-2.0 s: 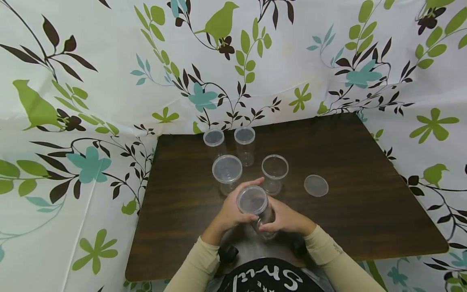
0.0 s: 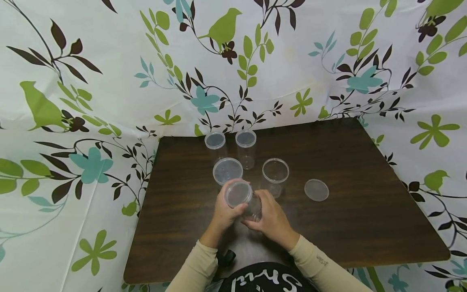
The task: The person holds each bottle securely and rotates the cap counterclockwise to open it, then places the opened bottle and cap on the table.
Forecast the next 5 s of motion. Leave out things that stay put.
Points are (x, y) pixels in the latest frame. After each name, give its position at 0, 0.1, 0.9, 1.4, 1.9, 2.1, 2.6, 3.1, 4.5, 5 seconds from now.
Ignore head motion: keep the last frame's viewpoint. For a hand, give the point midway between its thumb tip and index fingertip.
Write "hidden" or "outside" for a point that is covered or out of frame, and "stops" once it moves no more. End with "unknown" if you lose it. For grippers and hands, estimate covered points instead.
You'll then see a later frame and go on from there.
tall clear plastic jar: (248, 205) (248, 205) (250, 211) (246, 204) (246, 200) (247, 201) (248, 203) (250, 205) (248, 183) (247, 186)
small clear round lid: (238, 194) (238, 194) (231, 193) (235, 192) (235, 188) (236, 190) (237, 189) (240, 190) (236, 170) (232, 171)
left hand: (243, 194) (243, 194) (235, 195) (239, 193) (239, 187) (240, 188) (242, 189) (244, 189) (237, 169) (235, 169)
right hand: (245, 211) (245, 211) (248, 209) (243, 211) (244, 203) (246, 204) (247, 203) (249, 206) (248, 185) (250, 172)

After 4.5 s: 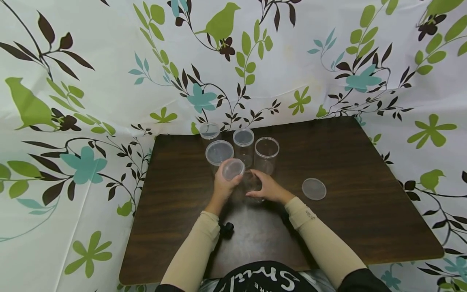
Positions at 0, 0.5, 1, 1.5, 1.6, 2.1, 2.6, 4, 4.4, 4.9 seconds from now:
tall clear plastic jar: (246, 182) (245, 186) (243, 190) (244, 187) (245, 187) (247, 188) (247, 186) (245, 183) (244, 184) (248, 195)
right hand: (246, 184) (247, 172) (242, 178) (243, 188) (244, 188) (248, 186) (249, 187) (246, 186) (244, 187) (245, 191)

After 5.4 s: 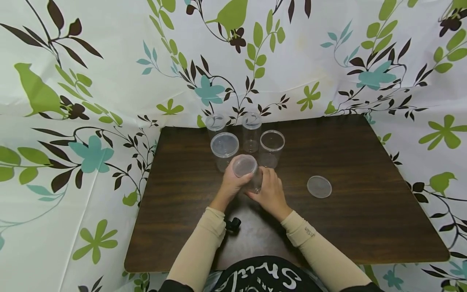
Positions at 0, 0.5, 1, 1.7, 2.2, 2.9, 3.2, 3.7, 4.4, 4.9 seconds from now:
tall clear plastic jar: (252, 178) (256, 193) (252, 181) (252, 186) (255, 193) (257, 177) (258, 176) (274, 171) (296, 165) (302, 149)
small clear round lid: (244, 166) (241, 170) (245, 170) (243, 172) (243, 175) (245, 167) (240, 167) (214, 177) (203, 184) (210, 187)
left hand: (247, 166) (246, 171) (247, 170) (246, 171) (247, 174) (249, 166) (242, 166) (215, 176) (206, 186) (213, 188)
right hand: (251, 183) (253, 186) (252, 184) (253, 183) (251, 188) (257, 180) (259, 181) (275, 176) (298, 163) (304, 147)

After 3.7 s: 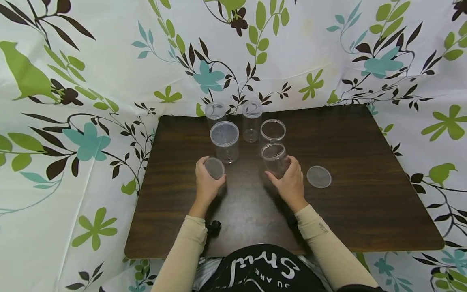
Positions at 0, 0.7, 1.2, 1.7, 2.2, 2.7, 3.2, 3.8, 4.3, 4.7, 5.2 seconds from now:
tall clear plastic jar: (275, 161) (298, 156) (304, 140) stops
small clear round lid: (214, 168) (203, 175) (209, 178) stops
wide clear plastic jar: (226, 144) (226, 144) (226, 144) (226, 144) (226, 144) (226, 144) (227, 144) (221, 152) (242, 162) (243, 166) (246, 173)
wide clear round lid: (224, 133) (224, 133) (224, 133) (224, 133) (224, 133) (224, 133) (226, 135) (220, 143) (242, 151) (246, 154) (249, 157)
left hand: (215, 167) (206, 176) (212, 179) (211, 180) (208, 177) (208, 155) (223, 145) (217, 154) (233, 162) (239, 167) (243, 171)
right hand: (276, 167) (299, 154) (306, 138) (304, 136) (305, 136) (305, 138) (304, 139) (314, 141) (250, 154) (246, 155) (247, 158)

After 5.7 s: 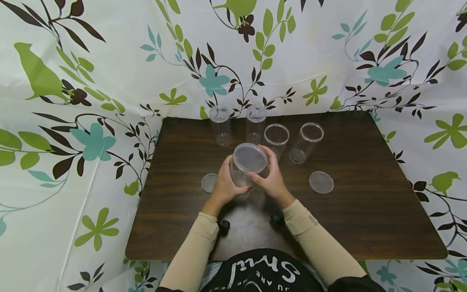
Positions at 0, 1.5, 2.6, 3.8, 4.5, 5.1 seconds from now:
wide clear plastic jar: (247, 171) (242, 170) (252, 183) (248, 178) (238, 174) (242, 175)
wide clear round lid: (250, 157) (245, 157) (256, 169) (251, 167) (239, 160) (243, 162)
left hand: (242, 172) (238, 172) (247, 184) (242, 179) (234, 174) (236, 175)
right hand: (252, 159) (257, 160) (260, 165) (251, 166) (256, 164) (251, 168)

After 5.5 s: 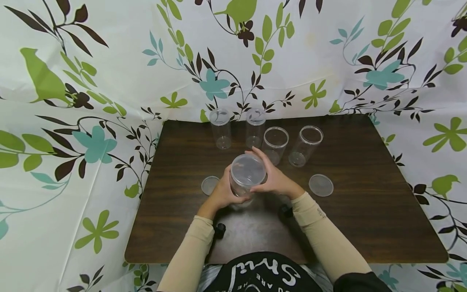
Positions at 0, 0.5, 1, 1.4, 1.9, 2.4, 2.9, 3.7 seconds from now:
wide clear plastic jar: (245, 180) (240, 178) (239, 177) (244, 179) (237, 176) (237, 176) (244, 180) (239, 179)
wide clear round lid: (248, 170) (242, 165) (241, 164) (247, 169) (238, 163) (238, 163) (246, 170) (239, 166)
left hand: (241, 183) (236, 179) (235, 178) (240, 182) (233, 178) (232, 177) (240, 182) (234, 180)

